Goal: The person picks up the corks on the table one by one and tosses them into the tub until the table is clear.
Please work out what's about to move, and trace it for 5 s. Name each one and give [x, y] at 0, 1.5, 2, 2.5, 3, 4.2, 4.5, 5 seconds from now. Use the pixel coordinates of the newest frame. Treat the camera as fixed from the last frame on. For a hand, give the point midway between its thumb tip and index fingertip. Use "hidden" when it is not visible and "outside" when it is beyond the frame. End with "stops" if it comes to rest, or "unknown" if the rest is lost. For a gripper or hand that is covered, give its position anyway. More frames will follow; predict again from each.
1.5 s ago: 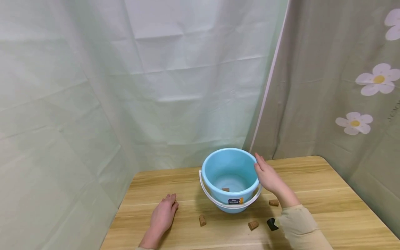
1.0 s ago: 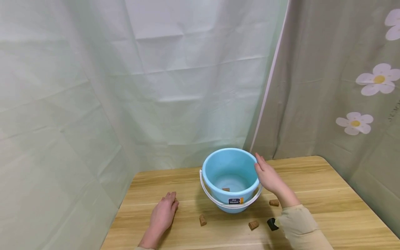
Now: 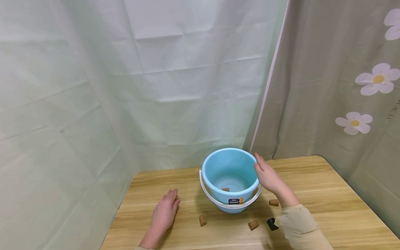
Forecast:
brown cork: hidden hidden [179, 192] [182, 189] [184, 187] [192, 181] [194, 182] [199, 177]
left hand: [171, 196] [173, 193] [173, 191] [177, 192] [179, 188] [187, 179] [189, 178] [193, 175]

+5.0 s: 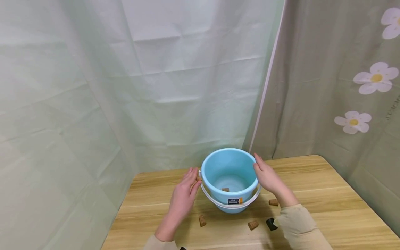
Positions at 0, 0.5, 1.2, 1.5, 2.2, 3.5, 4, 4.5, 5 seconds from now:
brown cork: [198, 178] [198, 177] [202, 174] [205, 174] [212, 174] [218, 188] stops
left hand: [193, 176] [193, 175] [196, 172] [199, 172] [206, 172] [206, 173] [203, 173] [200, 175] [196, 177]

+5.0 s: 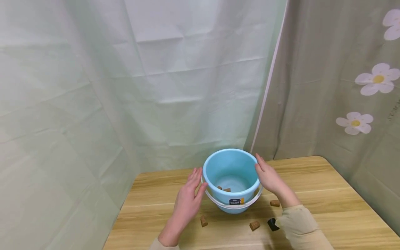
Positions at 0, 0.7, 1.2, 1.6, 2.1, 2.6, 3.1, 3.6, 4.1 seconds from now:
left hand: [198, 177] [190, 184] [184, 188] [183, 192] [184, 202] [188, 212] [192, 222] [195, 231] [198, 235]

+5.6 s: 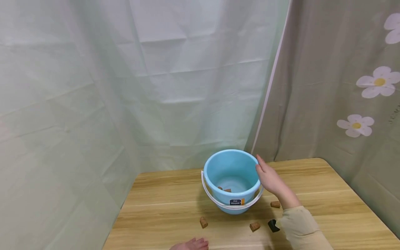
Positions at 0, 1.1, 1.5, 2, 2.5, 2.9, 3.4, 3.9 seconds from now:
brown cork: hidden hidden hidden hidden [203, 246] [203, 240] [204, 230] [204, 224]
left hand: outside outside outside outside [198, 245] [198, 237] [199, 229] [199, 223]

